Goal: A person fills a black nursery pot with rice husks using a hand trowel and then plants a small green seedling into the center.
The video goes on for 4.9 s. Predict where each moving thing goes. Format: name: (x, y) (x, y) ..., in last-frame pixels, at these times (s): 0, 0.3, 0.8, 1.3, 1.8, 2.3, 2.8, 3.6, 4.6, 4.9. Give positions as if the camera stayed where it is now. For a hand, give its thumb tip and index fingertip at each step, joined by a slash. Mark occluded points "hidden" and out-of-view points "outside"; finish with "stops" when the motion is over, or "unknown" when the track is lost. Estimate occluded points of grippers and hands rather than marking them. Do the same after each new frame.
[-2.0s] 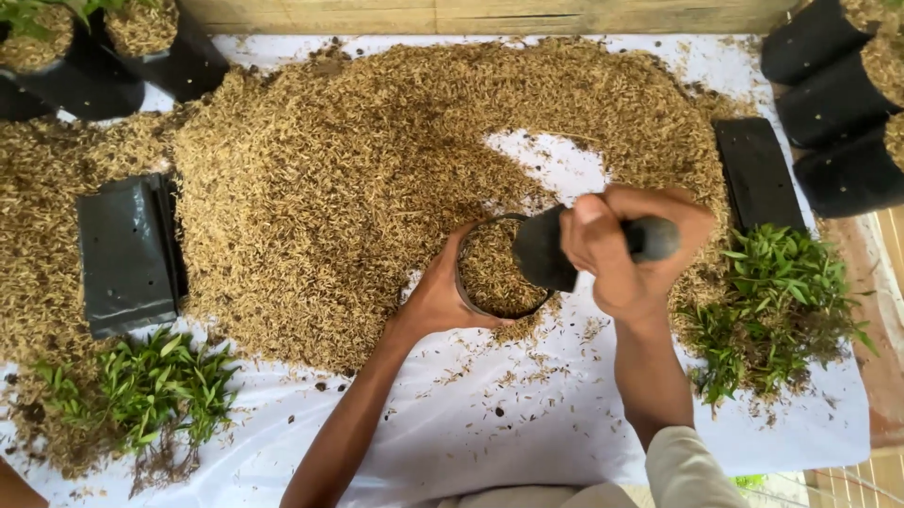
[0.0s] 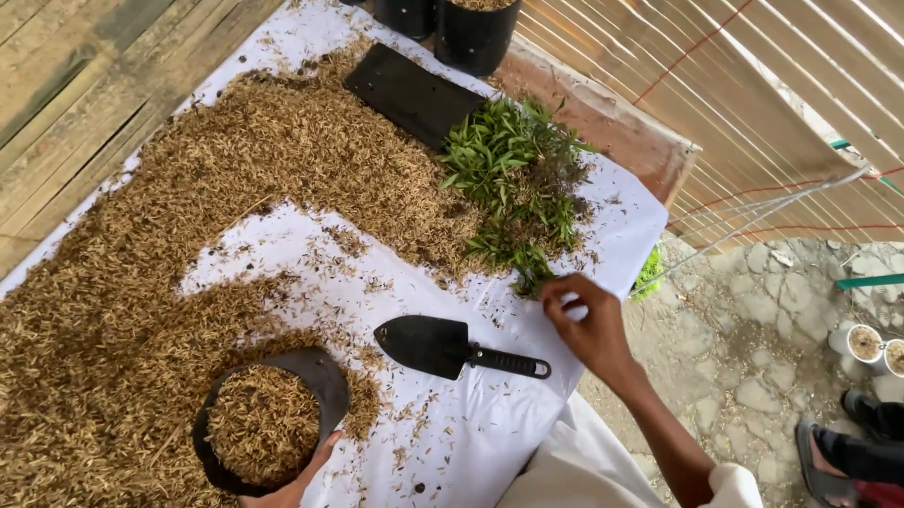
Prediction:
small green seedling bunch: (531, 271) (529, 254) (503, 272) (250, 435) outside (167, 505) (194, 445) (219, 375) (193, 461) (175, 479)
left hand: (335, 440)/(267, 431) (339, 435)/(286, 407) (321, 459)/(223, 386) (237, 498)/(192, 456) outside outside (100, 491)/(30, 505) (75, 482)/(11, 507) (163, 454)/(99, 456) (157, 456)/(92, 462)
right hand: (544, 308)/(538, 296) (517, 265)/(535, 240) (502, 281)/(491, 277) (272, 426)/(261, 443) (215, 465)/(183, 462) (209, 471)/(183, 476) (209, 405)/(188, 413) (222, 333)/(199, 332) (175, 450)/(150, 464) (191, 462)/(155, 469)

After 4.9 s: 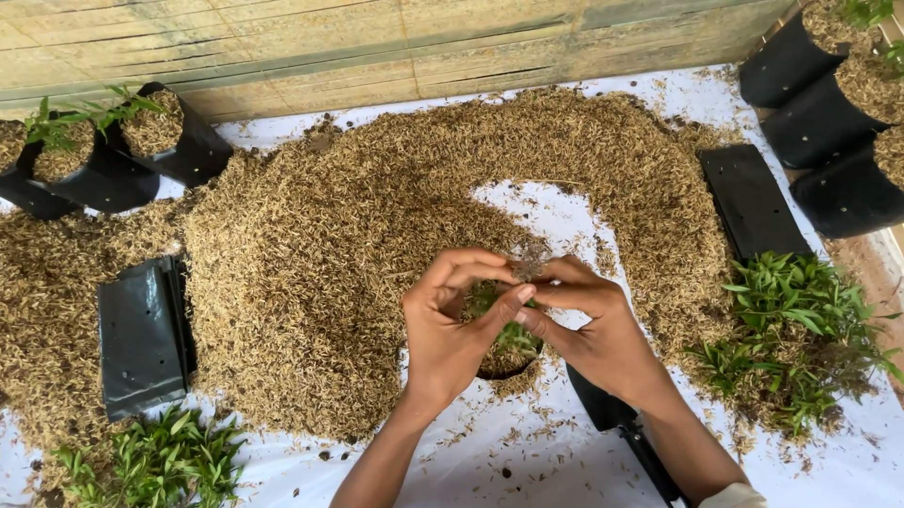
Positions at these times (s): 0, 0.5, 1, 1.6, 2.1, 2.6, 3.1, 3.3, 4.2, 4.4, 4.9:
small green seedling bunch: (508, 313) (481, 319) (459, 320) (497, 267) (471, 294) (475, 296) (482, 305) (486, 303) (496, 325) (493, 324) (482, 309)
left hand: (526, 291)/(509, 261) (517, 321)/(520, 293) (495, 326)/(499, 292) (492, 300)/(503, 280) (474, 314)/(486, 309) (466, 313)/(488, 307) (442, 331)/(462, 321) (445, 330)/(464, 322) (456, 338)/(478, 329) (465, 343)/(483, 332) (468, 334)/(476, 325)
right hand: (518, 312)/(505, 296) (538, 314)/(523, 298) (520, 327)/(508, 317) (537, 292)/(531, 274) (518, 310)/(504, 298) (510, 308)/(494, 293) (495, 381)/(498, 342) (482, 396)/(502, 340) (516, 380)/(511, 350) (515, 382)/(510, 352) (506, 379)/(499, 341)

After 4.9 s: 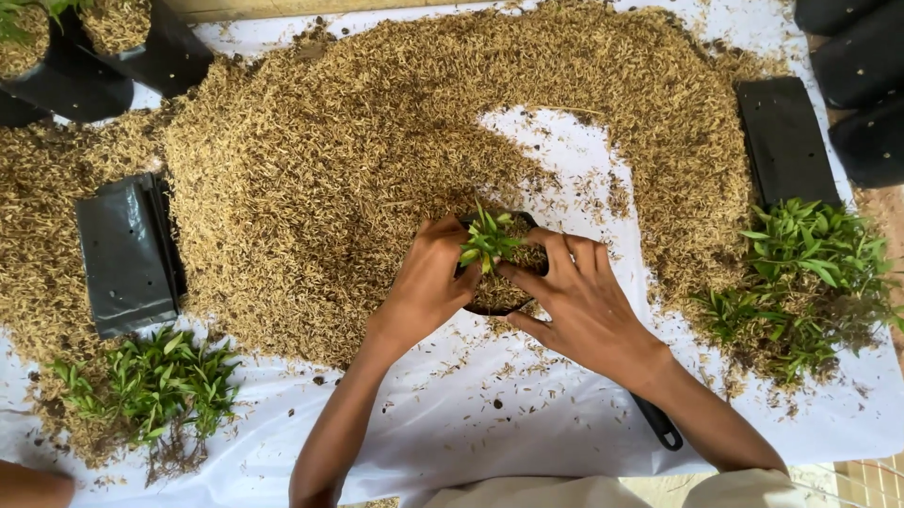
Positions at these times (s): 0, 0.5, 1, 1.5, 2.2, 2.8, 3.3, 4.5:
black hand trowel: (653, 416) (653, 416) (653, 416) (653, 416) (653, 416) (631, 284) (483, 165) (584, 237)
left hand: (472, 266)/(481, 256) (475, 269)/(481, 267) (481, 271)/(477, 268) (480, 274)/(479, 269) (479, 274)/(476, 266) (460, 275)/(475, 268) (457, 277)/(480, 263) (472, 272)/(479, 263)
right hand: (510, 313)/(504, 274) (523, 330)/(523, 293) (508, 316)/(512, 283) (497, 322)/(505, 287) (560, 345)/(560, 309) (650, 330)/(655, 291) (525, 188)/(503, 161) (632, 285)/(645, 254)

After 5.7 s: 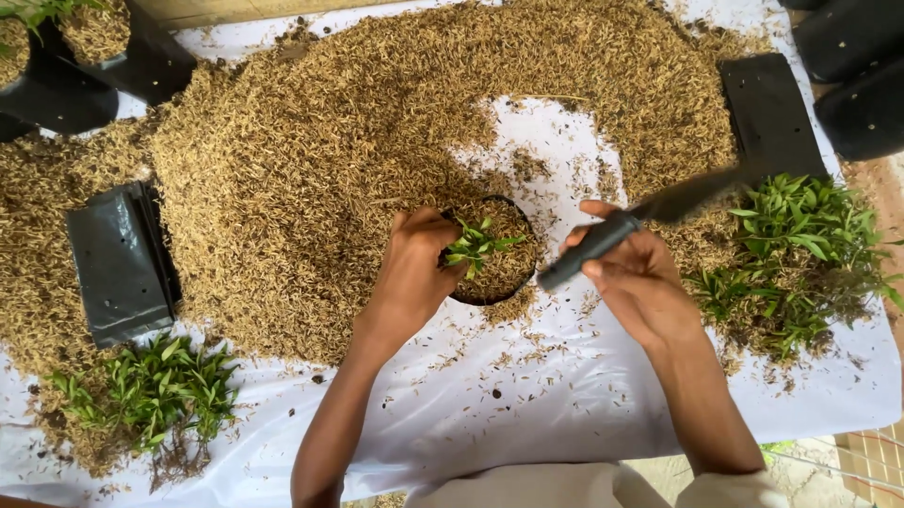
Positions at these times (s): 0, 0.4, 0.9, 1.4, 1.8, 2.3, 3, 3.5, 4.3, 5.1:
black hand trowel: (653, 212) (655, 233) (604, 147) (593, 122) (527, 130) (611, 203) (618, 254) (588, 288) (622, 162) (535, 126)
left hand: (461, 265)/(467, 246) (463, 263)/(467, 245) (468, 258)/(465, 241) (468, 261)/(463, 246) (469, 256)/(462, 241) (471, 254)/(466, 249) (470, 254)/(463, 248) (466, 257)/(468, 247) (458, 260)/(452, 224) (433, 259)/(413, 213)
right hand: (586, 264)/(587, 208) (518, 246)/(539, 232) (503, 206)/(506, 186) (489, 187)/(483, 177) (467, 199)/(460, 190) (498, 219)/(508, 224) (505, 249)/(517, 255) (488, 272)/(499, 271) (510, 180)/(518, 198) (454, 181)/(465, 190)

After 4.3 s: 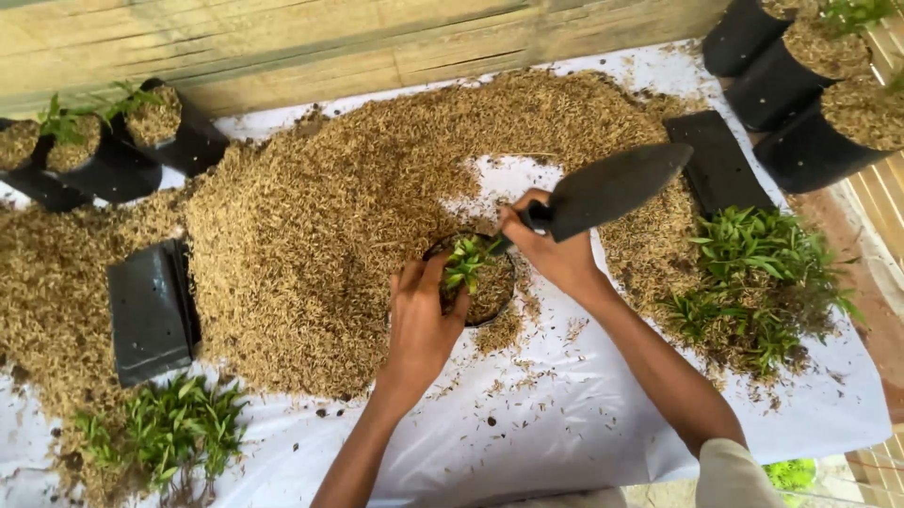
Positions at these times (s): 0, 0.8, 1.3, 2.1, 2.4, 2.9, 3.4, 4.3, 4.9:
black hand trowel: (593, 198) (522, 171) (455, 167) (509, 169) (638, 124) (601, 239) (487, 166) (560, 248) (528, 333)
left hand: (460, 290)/(453, 258) (437, 286)/(419, 246) (446, 284)/(419, 246) (443, 291)/(423, 241) (451, 298)/(440, 234) (450, 295)/(476, 226) (449, 301)/(463, 231) (463, 296)/(464, 224) (462, 287)/(465, 226)
right hand: (502, 216)/(510, 231) (455, 219)/(464, 227) (419, 244)/(420, 236) (452, 235)/(458, 236) (558, 179)/(557, 189) (625, 275)/(626, 256) (512, 193)/(502, 168) (610, 285)/(585, 248) (591, 359)/(575, 336)

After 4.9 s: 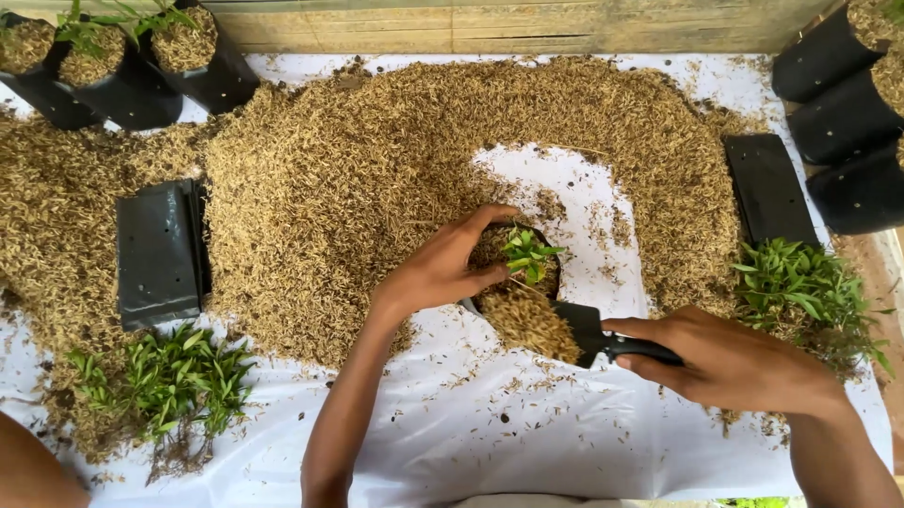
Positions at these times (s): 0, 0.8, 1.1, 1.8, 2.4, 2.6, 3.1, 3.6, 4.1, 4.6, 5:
black hand trowel: (565, 330) (550, 342) (553, 321) (572, 313) (711, 291) (711, 290) (681, 274) (667, 291) (640, 292) (630, 288) (608, 330)
left hand: (503, 274)/(515, 211) (500, 275)/(514, 212) (499, 275)/(515, 211) (480, 284)/(502, 215) (498, 238)/(499, 198) (489, 212)/(510, 194) (451, 232)/(496, 213) (448, 260)/(488, 227) (479, 319)/(480, 258) (488, 326)/(495, 279) (504, 345)/(507, 305)
right hand: (632, 365)/(613, 339) (610, 369)/(584, 350) (614, 355)/(592, 321) (627, 355)/(609, 314) (689, 341)/(666, 311) (627, 316)/(639, 301) (561, 261)/(578, 277) (586, 271)/(565, 295) (564, 276)/(538, 284) (561, 267)/(537, 273) (542, 306)/(525, 301)

